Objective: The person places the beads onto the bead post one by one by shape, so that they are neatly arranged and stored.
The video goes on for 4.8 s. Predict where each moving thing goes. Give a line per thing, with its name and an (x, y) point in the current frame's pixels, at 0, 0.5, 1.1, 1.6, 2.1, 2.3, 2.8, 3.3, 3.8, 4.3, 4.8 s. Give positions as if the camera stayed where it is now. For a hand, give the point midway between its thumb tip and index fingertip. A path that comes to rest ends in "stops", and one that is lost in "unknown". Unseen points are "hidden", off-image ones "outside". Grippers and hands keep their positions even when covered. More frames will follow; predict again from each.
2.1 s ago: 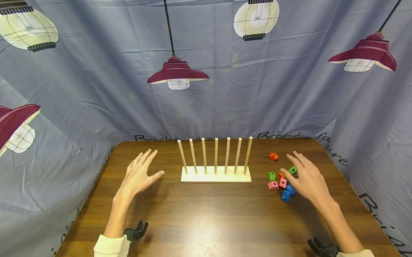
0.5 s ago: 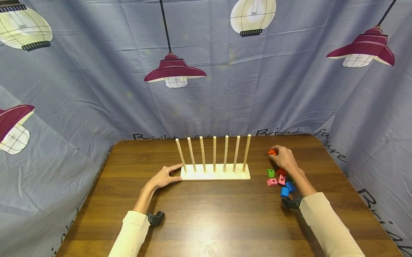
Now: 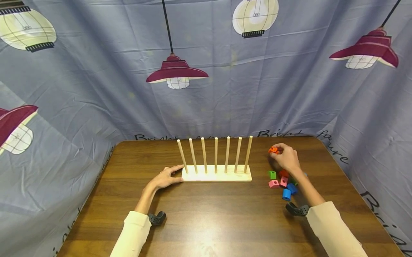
orange star bead: (274, 150) (271, 135) (226, 129) (185, 132) (177, 135) (177, 138) (179, 143) (183, 160) (186, 168) stops
right hand: (277, 151) (274, 136) (229, 131) (189, 133) (179, 136) (179, 139) (182, 144) (187, 161) (189, 169) (190, 170) (197, 171)

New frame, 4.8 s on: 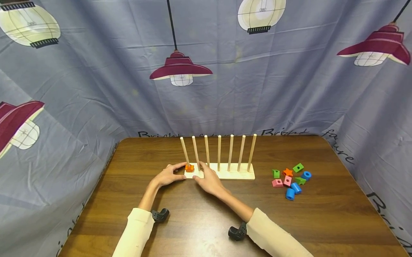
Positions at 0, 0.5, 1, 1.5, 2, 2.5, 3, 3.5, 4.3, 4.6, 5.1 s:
orange star bead: (288, 172) (288, 172) (288, 172) (289, 171) (287, 169) (285, 167) (284, 159) (273, 145) (203, 135) (185, 134) (181, 136)
right hand: (200, 169) (236, 172) (288, 168) (294, 170) (291, 169) (288, 168) (286, 160) (273, 145) (204, 137) (185, 135) (181, 136)

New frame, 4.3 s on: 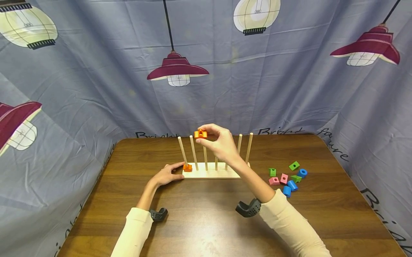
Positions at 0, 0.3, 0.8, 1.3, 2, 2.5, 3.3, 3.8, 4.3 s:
orange star bead: (201, 134) (183, 133) (178, 136) (181, 143) (186, 162) stops
right hand: (201, 136) (183, 134) (179, 136) (182, 144) (188, 163) (193, 165) (240, 173) (296, 173) (304, 179)

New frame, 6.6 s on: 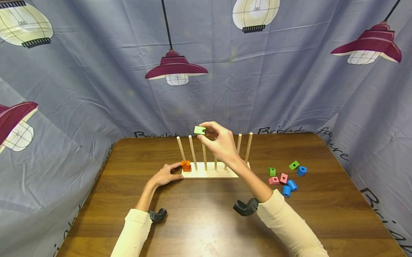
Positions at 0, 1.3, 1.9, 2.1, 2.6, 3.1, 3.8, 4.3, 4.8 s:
green triangular bead: (200, 131) (191, 142) (195, 163) (196, 166) stops
right hand: (203, 132) (194, 143) (198, 163) (199, 166) (200, 167) (205, 167) (268, 165) (280, 169) (276, 171)

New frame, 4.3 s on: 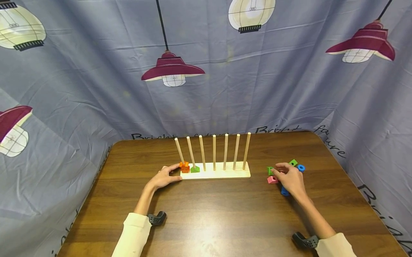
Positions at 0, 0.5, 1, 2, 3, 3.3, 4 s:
green triangular bead: (270, 171) (269, 169) (269, 162) (212, 135) (187, 135) (188, 138) (191, 149)
blue cylinder bead: (285, 191) (280, 190) (274, 186) stops
right hand: (279, 168) (275, 170) (276, 163) (218, 136) (190, 136) (192, 138) (195, 149)

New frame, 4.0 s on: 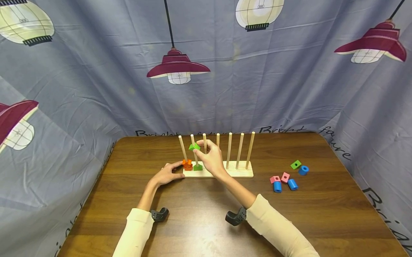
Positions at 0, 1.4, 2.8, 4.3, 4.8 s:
green triangular bead: (194, 147) (198, 165) stops
green triangular bead: (295, 164) (295, 164) (295, 163) (289, 147) (262, 134)
right hand: (199, 147) (252, 168) (301, 163) (291, 146) (264, 133)

